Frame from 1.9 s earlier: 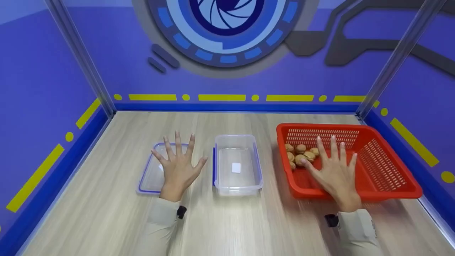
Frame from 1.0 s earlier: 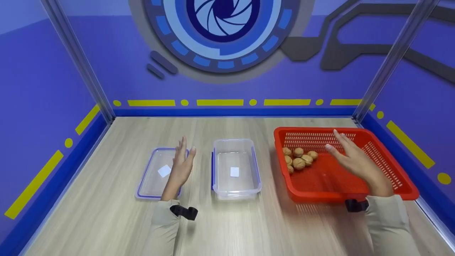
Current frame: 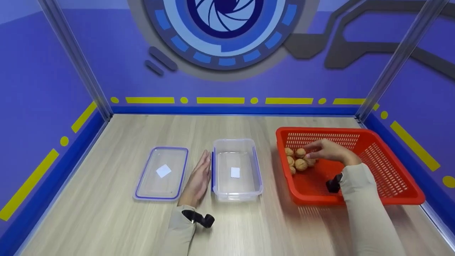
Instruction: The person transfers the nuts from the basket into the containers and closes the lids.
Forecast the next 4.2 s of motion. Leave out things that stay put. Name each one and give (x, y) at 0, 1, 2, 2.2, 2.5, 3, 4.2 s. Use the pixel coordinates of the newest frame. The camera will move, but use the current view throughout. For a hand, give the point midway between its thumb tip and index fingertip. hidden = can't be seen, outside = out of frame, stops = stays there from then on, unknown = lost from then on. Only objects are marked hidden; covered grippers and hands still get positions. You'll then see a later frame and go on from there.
walnut: (301, 165) (300, 167) (300, 162) (300, 157) (291, 148) (270, 139) (226, 150)
right hand: (306, 156) (300, 168) (302, 164) (301, 159) (294, 150) (271, 142) (229, 151)

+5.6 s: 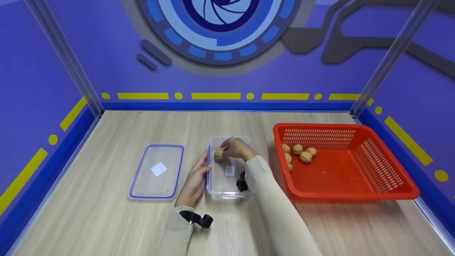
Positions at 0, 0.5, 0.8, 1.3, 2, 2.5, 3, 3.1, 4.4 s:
right hand: (224, 155) (229, 145) (238, 139) (258, 133) (282, 136) (298, 145) (305, 152) (305, 153) (307, 164)

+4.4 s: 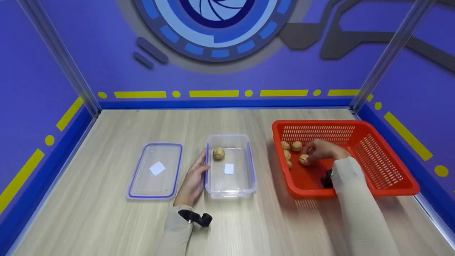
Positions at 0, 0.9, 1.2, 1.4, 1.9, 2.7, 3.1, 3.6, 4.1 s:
walnut: (304, 159) (304, 153) (302, 148) (301, 146) (292, 137) (264, 132) (247, 136) (233, 138) (227, 143)
right hand: (307, 161) (306, 155) (304, 151) (303, 149) (296, 140) (267, 135) (249, 139) (236, 141) (231, 146)

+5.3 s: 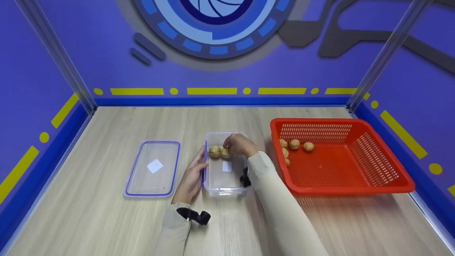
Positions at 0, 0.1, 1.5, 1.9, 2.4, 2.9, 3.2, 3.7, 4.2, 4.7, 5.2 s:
right hand: (230, 153) (230, 152) (239, 136) (249, 132) (267, 130) (280, 134) (287, 137) (289, 146) (286, 154) stops

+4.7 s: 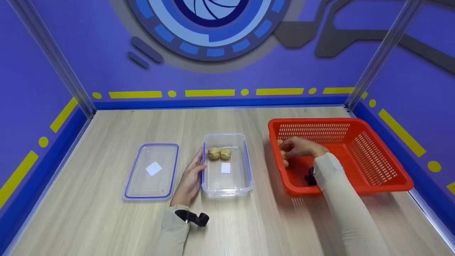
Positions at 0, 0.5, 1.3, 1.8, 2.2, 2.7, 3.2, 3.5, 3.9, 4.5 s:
walnut: (283, 154) (284, 155) (286, 149) (288, 143) (283, 135) (271, 129) (249, 132) (237, 136) (225, 145) (215, 155)
right hand: (283, 156) (284, 156) (288, 152) (289, 145) (285, 138) (272, 132) (250, 135) (239, 139) (228, 147) (219, 157)

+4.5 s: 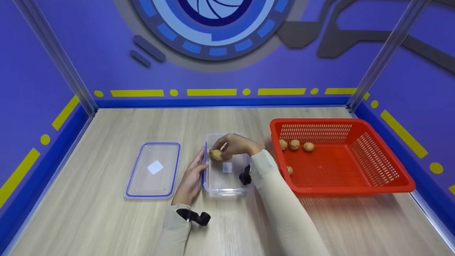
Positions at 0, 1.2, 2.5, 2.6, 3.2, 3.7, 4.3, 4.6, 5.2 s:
walnut: (216, 154) (213, 165) (214, 171) stops
right hand: (220, 157) (217, 167) (226, 151) (229, 148) (249, 136) (267, 132) (281, 135) (282, 140) (283, 149)

